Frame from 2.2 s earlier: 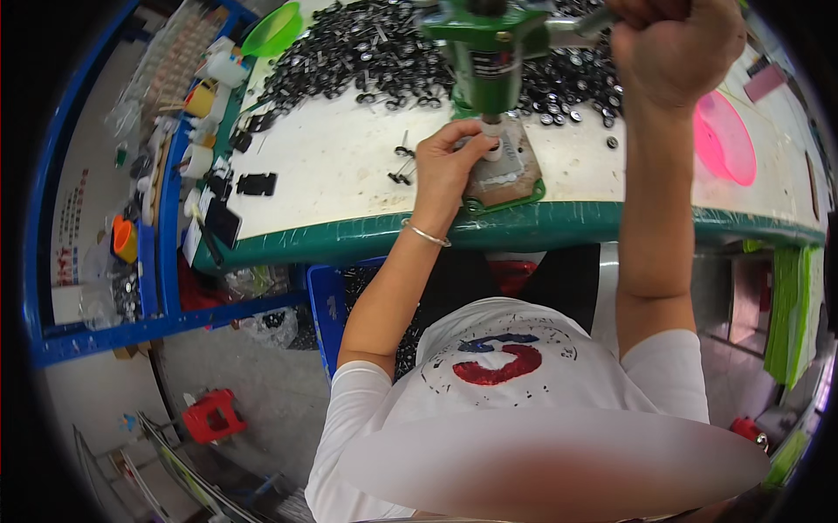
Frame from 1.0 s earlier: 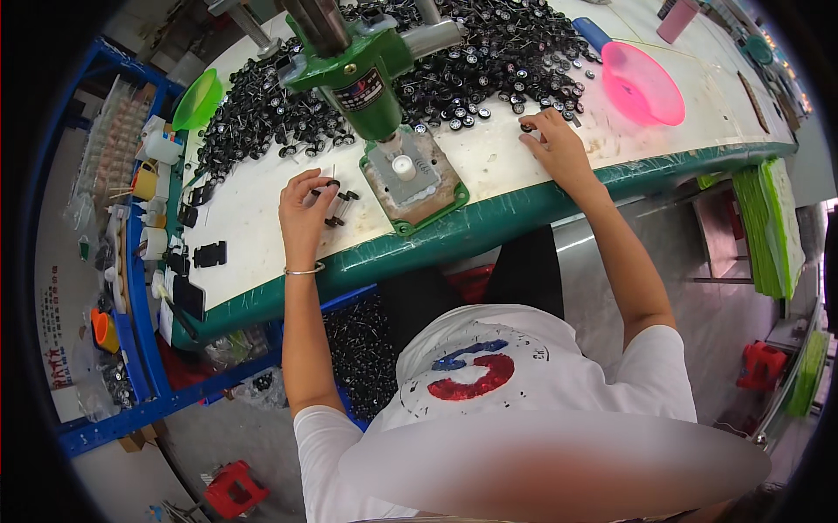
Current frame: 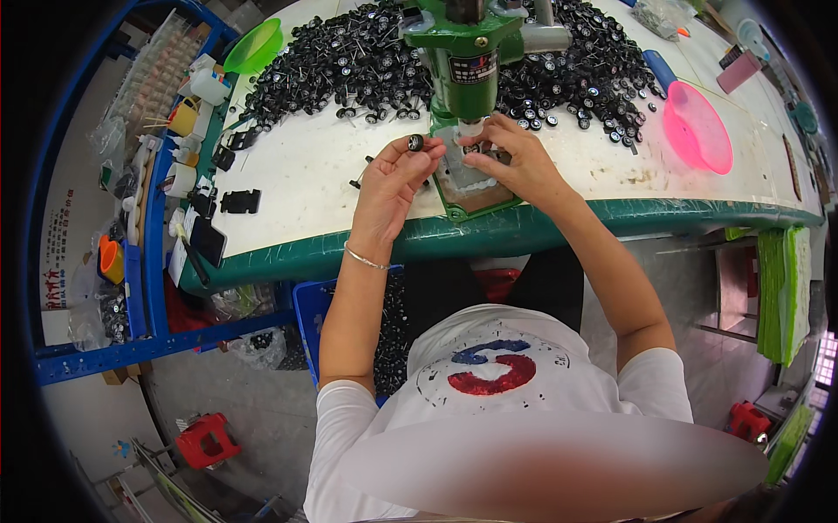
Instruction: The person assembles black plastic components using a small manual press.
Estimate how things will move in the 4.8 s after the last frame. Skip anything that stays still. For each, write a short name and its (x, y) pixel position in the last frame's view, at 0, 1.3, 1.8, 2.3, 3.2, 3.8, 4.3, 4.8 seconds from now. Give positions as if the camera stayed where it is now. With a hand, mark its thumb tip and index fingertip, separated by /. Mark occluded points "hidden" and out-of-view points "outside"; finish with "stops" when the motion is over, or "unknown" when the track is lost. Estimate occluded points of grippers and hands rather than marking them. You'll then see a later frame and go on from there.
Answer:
metal press lever: (543, 12) (562, 30) (575, 26) (532, 9) (544, 10) stops
metal axle with black wheels: (392, 180) (392, 180) (392, 180) (392, 180) (346, 245) hidden hidden hidden
metal axle with black wheels: (392, 187) (392, 187) (392, 187) (370, 214) (346, 245) hidden hidden hidden
black wheel with metal axle: (416, 143) (470, 143) (469, 144) (442, 136) (349, 241) hidden hidden hidden
small black wheel: (471, 148) (471, 154) (472, 155) (443, 155) (342, 251) hidden hidden hidden
left hand: (419, 150)/(424, 141) (468, 143)/(469, 133) (471, 147)/(469, 139) (446, 141)/(442, 136) (355, 243)/(356, 232) (372, 168)/(370, 153) (400, 91)/(389, 87) (390, 154)/(390, 149)

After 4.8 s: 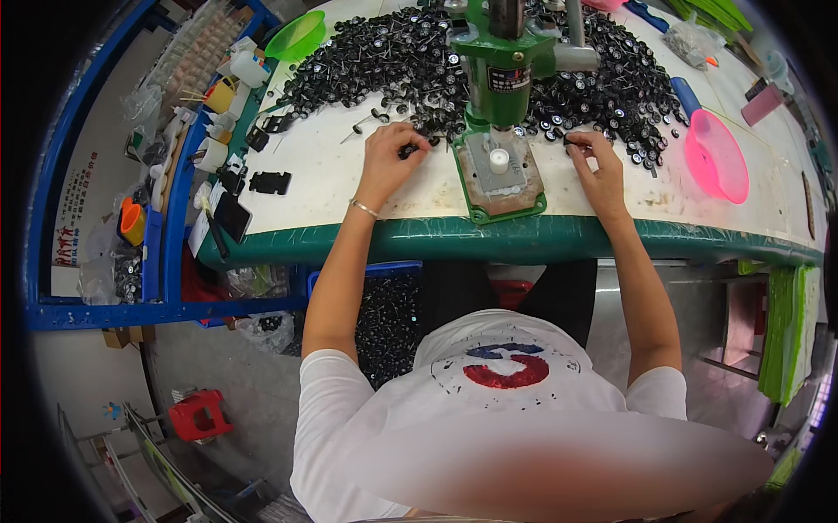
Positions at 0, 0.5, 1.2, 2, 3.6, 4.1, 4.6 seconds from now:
metal press lever: (575, 22) (575, 22) (575, 22) (575, 22) hidden (614, 55) (587, 21)
black wheel with metal axle: (410, 149) (410, 160) (433, 150) (458, 127) (495, 146) stops
small black wheel: (571, 144) (502, 150) stops
left hand: (421, 153)/(422, 148) (421, 166)/(415, 152) (435, 160)/(436, 142) (462, 131)/(466, 122) (498, 148)/(501, 138) stops
right hand: (572, 148)/(571, 137) (501, 144)/(502, 141) (527, 133)/(516, 124) (491, 209)/(534, 154) unknown

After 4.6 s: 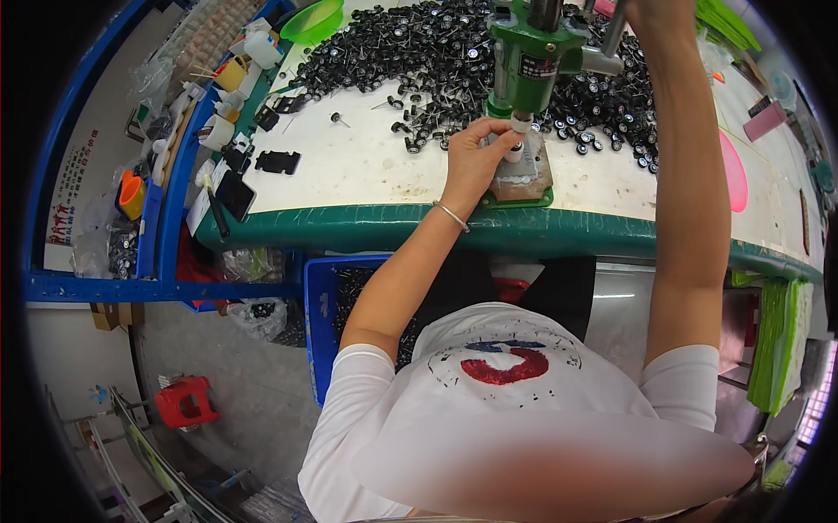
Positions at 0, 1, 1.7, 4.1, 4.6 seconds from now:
metal press lever: (614, 29) hidden (599, 42) stops
black wheel with metal axle: (516, 136) (467, 163) stops
small black wheel: (516, 146) (456, 182) stops
black wheel with metal axle: hidden (433, 141) (416, 164) (459, 131) (443, 162)
small black wheel: hidden (587, 145) (512, 146) (454, 155) (433, 184)
left hand: (516, 138)/(514, 132) (424, 134)/(423, 137) (411, 171)/(409, 164) (460, 134)/(457, 132) (439, 144)/(436, 138)

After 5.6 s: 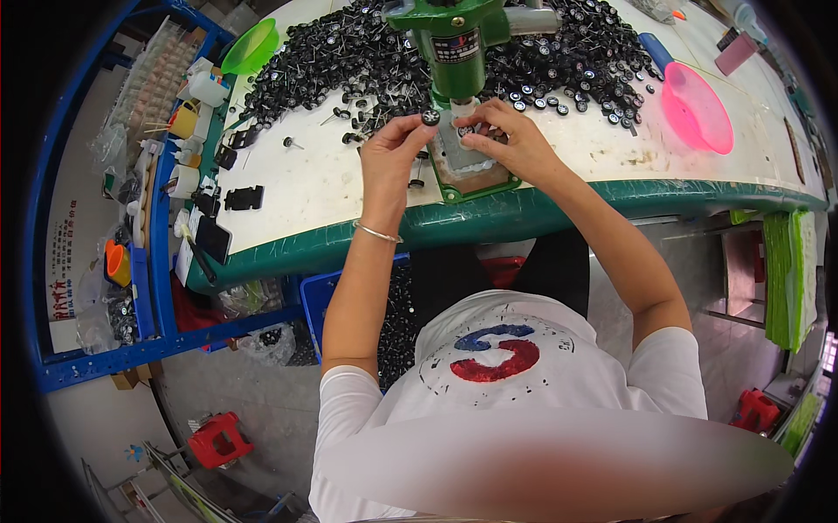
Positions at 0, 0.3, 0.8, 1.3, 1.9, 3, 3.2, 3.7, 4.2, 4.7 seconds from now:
metal press lever: (534, 4) (534, 4) (534, 4) outside (560, 4) outside outside stops
black wheel with metal axle: (429, 118) (455, 116) (465, 118) (464, 120) (464, 123) (407, 155) stops
small black wheel: (465, 131) (467, 132) (468, 133) (467, 133) (467, 133) (403, 181) stops
black wheel with metal axle: hidden hidden hidden hidden hidden hidden hidden (357, 120) (412, 120) (464, 122)
small black wheel: hidden hidden hidden hidden hidden hidden hidden (516, 105) (465, 133) (467, 134)
left hand: (431, 128)/(427, 118) (454, 125)/(452, 115) (464, 125)/(463, 113) (465, 119)/(462, 109) (462, 124)/(461, 115) (405, 163)/(400, 163) (395, 150)/(391, 149) (356, 126)/(358, 128) (400, 128)/(408, 120) (466, 128)/(463, 118)
right hand: (466, 145)/(461, 128) (475, 137)/(468, 117) (478, 137)/(471, 107) unknown

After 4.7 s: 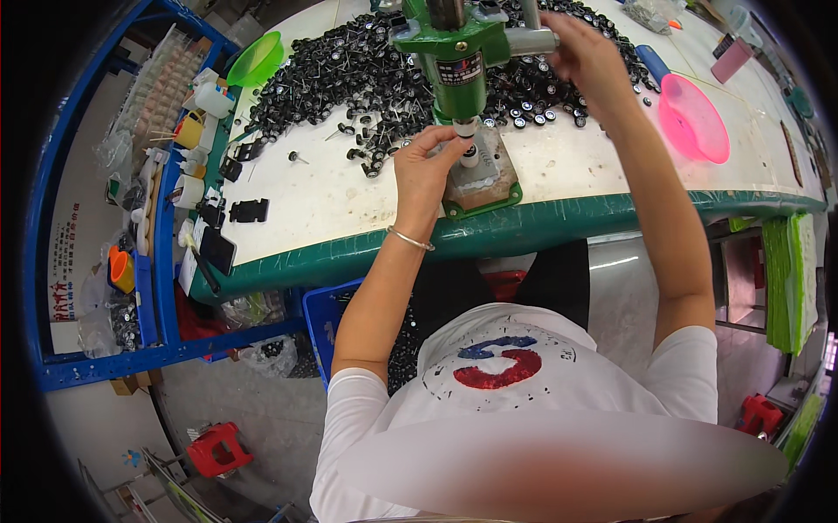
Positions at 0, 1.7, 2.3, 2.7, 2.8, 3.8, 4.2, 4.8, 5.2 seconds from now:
metal press lever: (530, 14) (561, 39) (532, 16) stops
black wheel with metal axle: (466, 139) (467, 140) (400, 178) (408, 186) (411, 189) hidden hidden hidden hidden
small black wheel: (469, 150) (470, 149) (399, 202) hidden hidden hidden hidden hidden hidden
black wheel with metal axle: hidden hidden hidden hidden hidden (363, 161) (353, 150) (414, 149) (416, 146)
small black wheel: hidden hidden hidden hidden hidden (555, 120) (521, 127) (468, 145) (468, 147)
left hand: (468, 144)/(465, 135) (467, 141)/(467, 133) (403, 175)/(395, 179) (420, 191)/(403, 181) (411, 196)/(399, 188) (380, 173)/(374, 164) (350, 151)/(355, 144) (420, 158)/(422, 151) (422, 155)/(425, 149)

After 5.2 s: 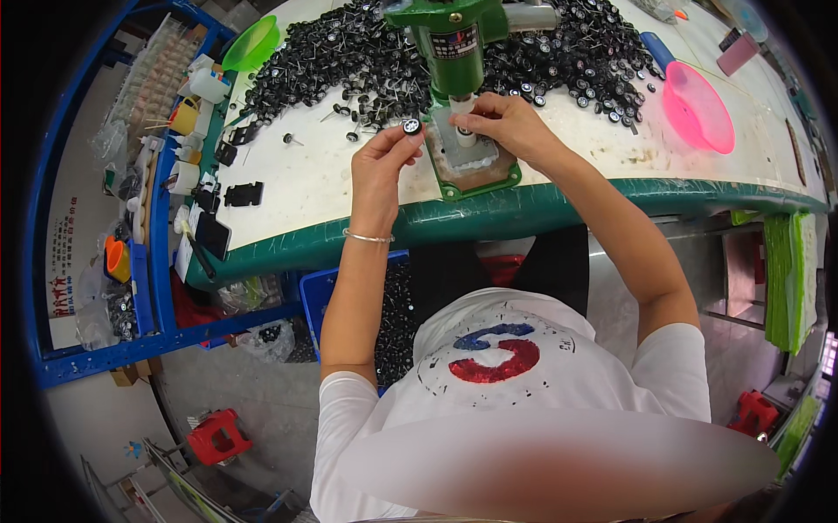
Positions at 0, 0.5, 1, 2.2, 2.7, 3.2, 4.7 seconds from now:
metal press lever: outside outside outside (528, 2) (560, 3) outside outside
black wheel with metal axle: (411, 127) (440, 105) (432, 107) (457, 121) (454, 126) (462, 121) hidden
left hand: (417, 136)/(420, 129) (446, 116)/(445, 108) (437, 117)/(438, 110) (460, 123)/(461, 117) (461, 129)/(460, 124) (462, 120)/(461, 112) (392, 146)/(393, 130)
right hand: (457, 125)/(457, 115) (464, 108)/(462, 100) (459, 136)/(462, 121) unknown

